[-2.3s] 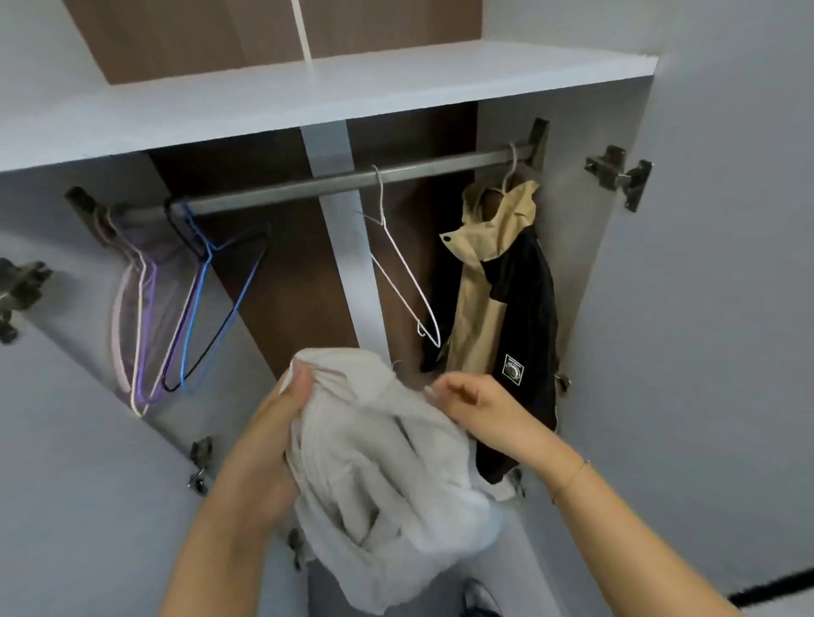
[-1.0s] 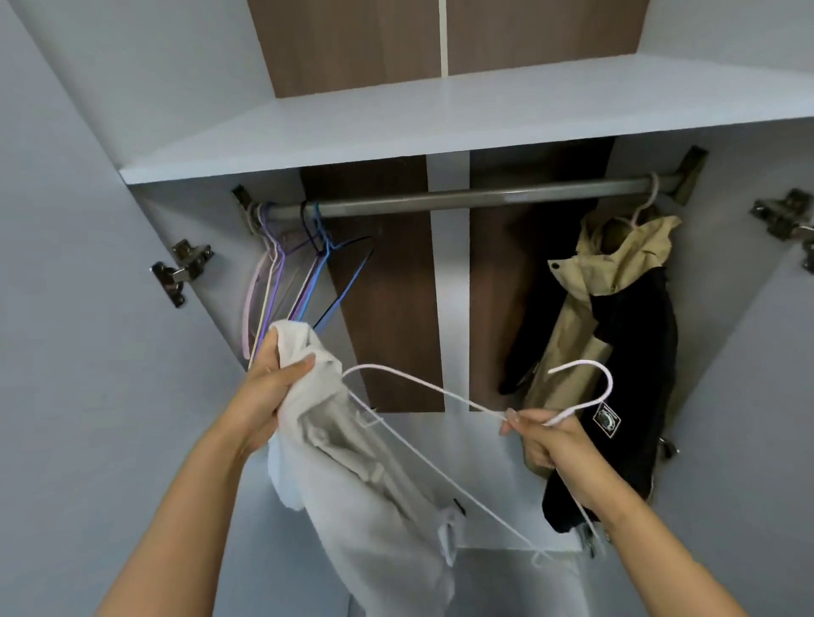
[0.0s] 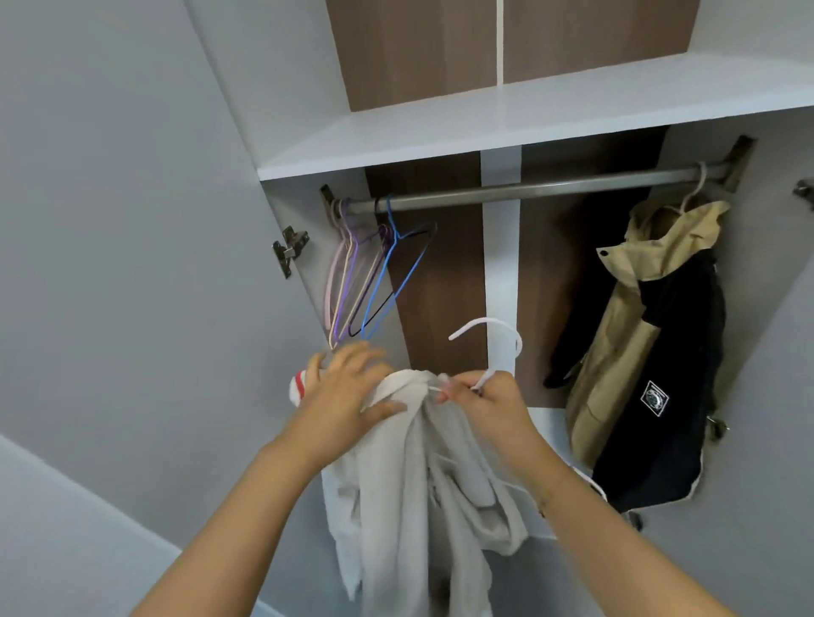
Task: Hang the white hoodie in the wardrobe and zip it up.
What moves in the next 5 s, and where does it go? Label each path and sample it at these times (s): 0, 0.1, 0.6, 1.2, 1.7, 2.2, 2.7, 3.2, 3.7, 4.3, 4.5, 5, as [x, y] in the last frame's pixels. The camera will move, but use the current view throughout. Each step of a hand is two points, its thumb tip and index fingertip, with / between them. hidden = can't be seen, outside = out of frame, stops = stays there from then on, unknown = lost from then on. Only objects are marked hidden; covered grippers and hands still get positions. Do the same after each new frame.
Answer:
white hoodie with red sleeve stripes: [413, 490] [416, 489] [425, 405] [384, 433] [480, 442] [513, 424] [520, 417] [495, 428] [504, 382] [554, 299] [551, 218] [529, 60]
white wire hanger: [477, 413] [475, 399] [436, 241] [370, 266] [472, 351] [520, 312] [500, 297] [457, 307] [503, 227] [590, 44] outside outside
left hand: [405, 395]/[401, 374] [415, 383]/[407, 376] [379, 256]/[392, 245] [291, 300]/[306, 297] [408, 368]/[418, 365] [453, 337]/[460, 340] [435, 330]/[448, 322] [435, 300]/[443, 291] [393, 222]/[404, 228] [447, 87]/[450, 71] outside outside
right hand: [442, 376]/[434, 398] [438, 363]/[437, 388] [499, 427]/[511, 400] [477, 322]/[470, 335] [516, 252]/[525, 272] [580, 226]/[580, 236] [543, 243]/[564, 287] [557, 292]/[562, 310] [590, 196]/[680, 226] [720, 4]/[771, 76] outside outside

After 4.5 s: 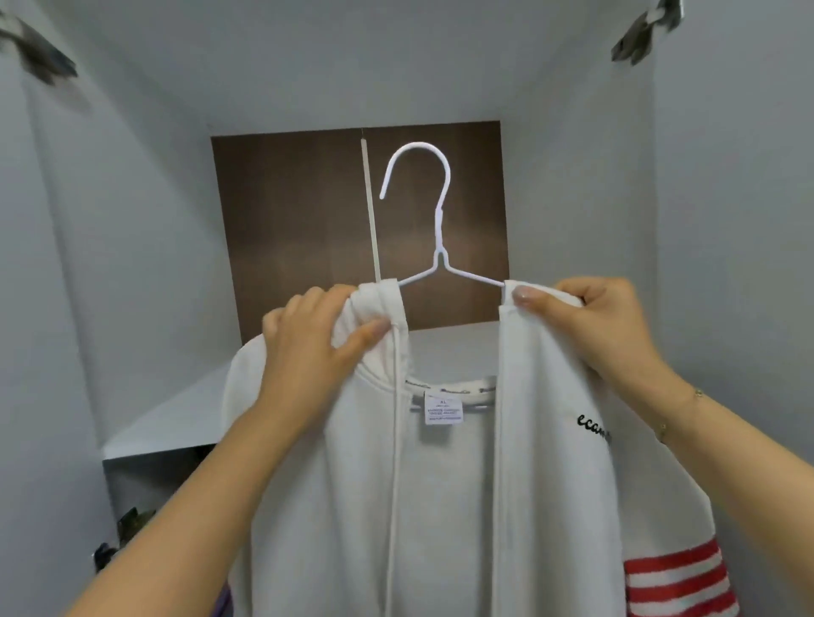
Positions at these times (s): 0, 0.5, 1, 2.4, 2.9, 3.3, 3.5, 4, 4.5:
white hoodie with red sleeve stripes: [452, 490] [406, 321] [405, 392] [410, 447] [413, 437] [401, 448] [403, 461] [413, 485] [417, 484]
white wire hanger: [441, 286] [401, 214] [396, 316] hidden hidden hidden hidden hidden hidden
left hand: [382, 318]/[363, 297] [368, 214]/[356, 217] [372, 320]/[358, 321] outside [388, 606]/[391, 603] outside outside [471, 615]/[488, 610] outside
right hand: [522, 290]/[548, 325] [435, 211]/[457, 230] [420, 314]/[433, 317] outside [444, 551]/[430, 553] [434, 572]/[422, 574] [452, 592]/[437, 613] outside outside

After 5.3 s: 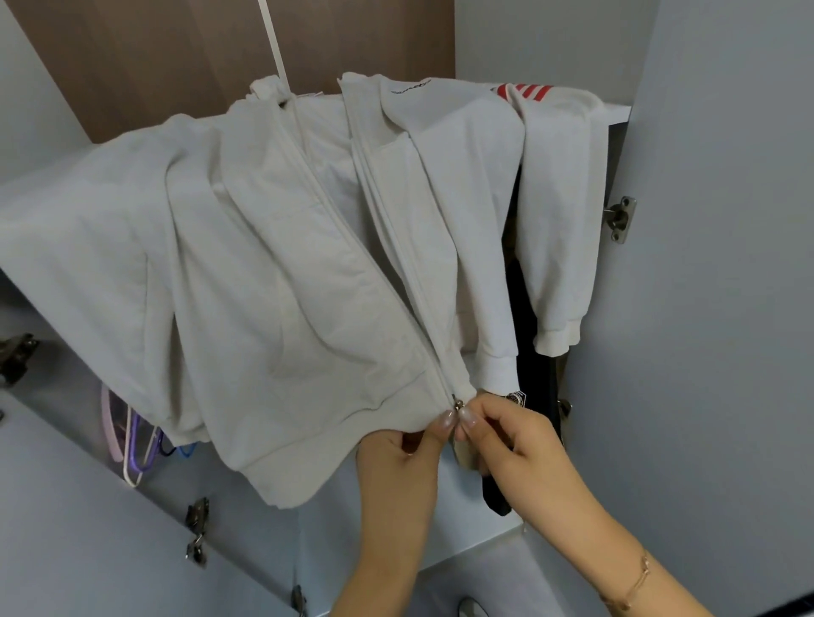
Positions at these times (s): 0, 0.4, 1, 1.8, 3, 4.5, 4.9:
white hoodie with red sleeve stripes: [350, 261] [355, 260] [364, 256] [369, 242] [348, 221] [463, 370] [500, 458]
white wire hanger: hidden hidden [314, 93] [314, 93] [314, 93] [440, 134] [508, 292]
left hand: [450, 411]/[457, 411] [427, 422]/[418, 445] [309, 343]/[301, 383] [363, 235]/[319, 259] [339, 101]/[326, 93] [364, 150]/[342, 212] [407, 309]/[408, 341]
right hand: [459, 410]/[458, 442] [427, 379]/[431, 393] [347, 198]/[376, 211] [329, 12]/[342, 37] [322, 41]/[345, 45] [544, 151]/[545, 159] [653, 335]/[720, 376]

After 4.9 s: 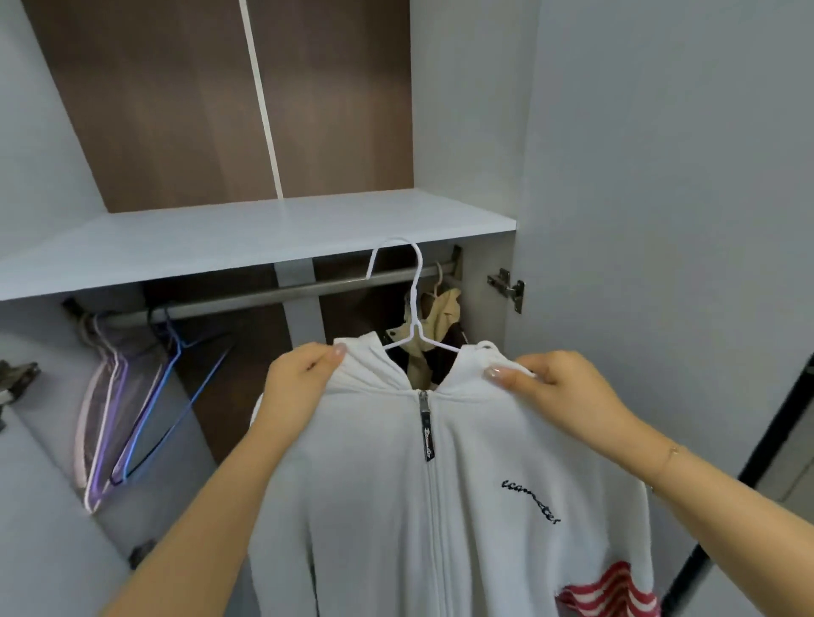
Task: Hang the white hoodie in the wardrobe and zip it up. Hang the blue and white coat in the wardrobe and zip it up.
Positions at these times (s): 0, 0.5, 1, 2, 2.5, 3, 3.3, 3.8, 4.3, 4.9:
white hoodie with red sleeve stripes: [439, 502] [473, 498] [394, 388] [405, 454] stops
white wire hanger: [417, 341] [432, 369] [400, 297] [396, 313] stops
left hand: [340, 348]/[341, 373] [397, 398]/[401, 382] [359, 368]/[364, 354] [425, 405]/[438, 395] outside unknown
right hand: [490, 366]/[536, 396] [485, 392]/[526, 418] [416, 319]/[426, 337] [466, 437]/[451, 433] outside unknown

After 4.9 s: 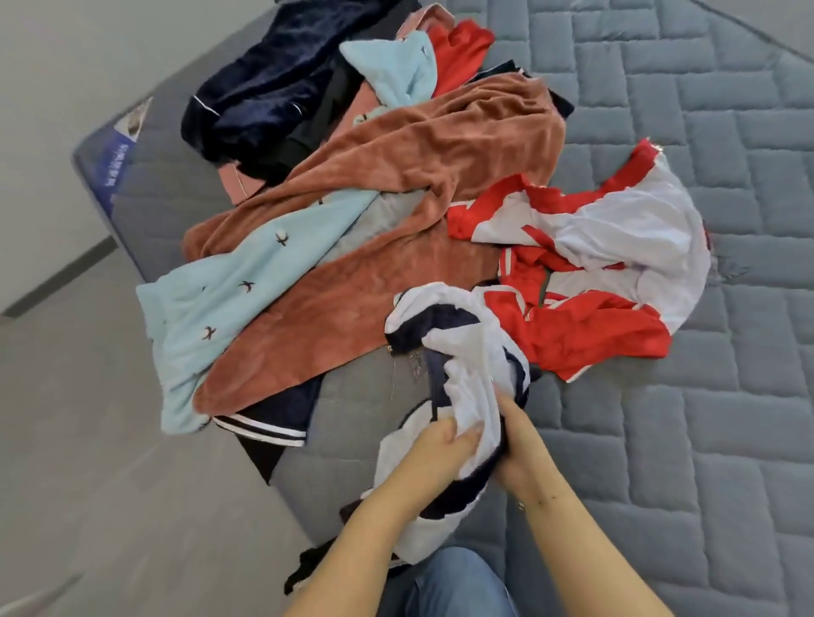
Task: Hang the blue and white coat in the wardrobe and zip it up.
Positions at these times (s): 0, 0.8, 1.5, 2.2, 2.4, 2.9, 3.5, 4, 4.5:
navy blue and white coat: [452, 401] [261, 426] [69, 578] outside outside outside hidden hidden hidden
left hand: [479, 419]/[488, 436] outside/[59, 597] unknown
right hand: [487, 383]/[461, 387] outside unknown

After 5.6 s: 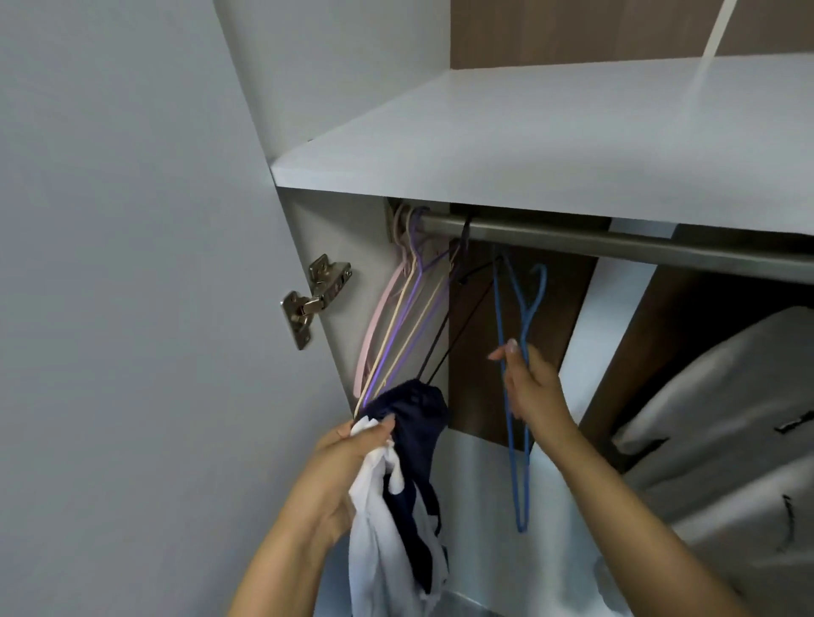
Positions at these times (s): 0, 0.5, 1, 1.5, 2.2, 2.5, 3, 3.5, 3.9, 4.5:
navy blue and white coat: [397, 496] [377, 560] outside outside outside outside outside outside outside outside
blue hanger: [518, 369] [548, 575] outside outside outside outside outside outside outside outside
left hand: [395, 427]/[389, 451] [375, 420]/[372, 406] [459, 478]/[456, 459] outside/[426, 598] outside outside outside outside outside outside
right hand: [511, 342]/[491, 357] [574, 554]/outside outside outside outside outside outside outside outside outside

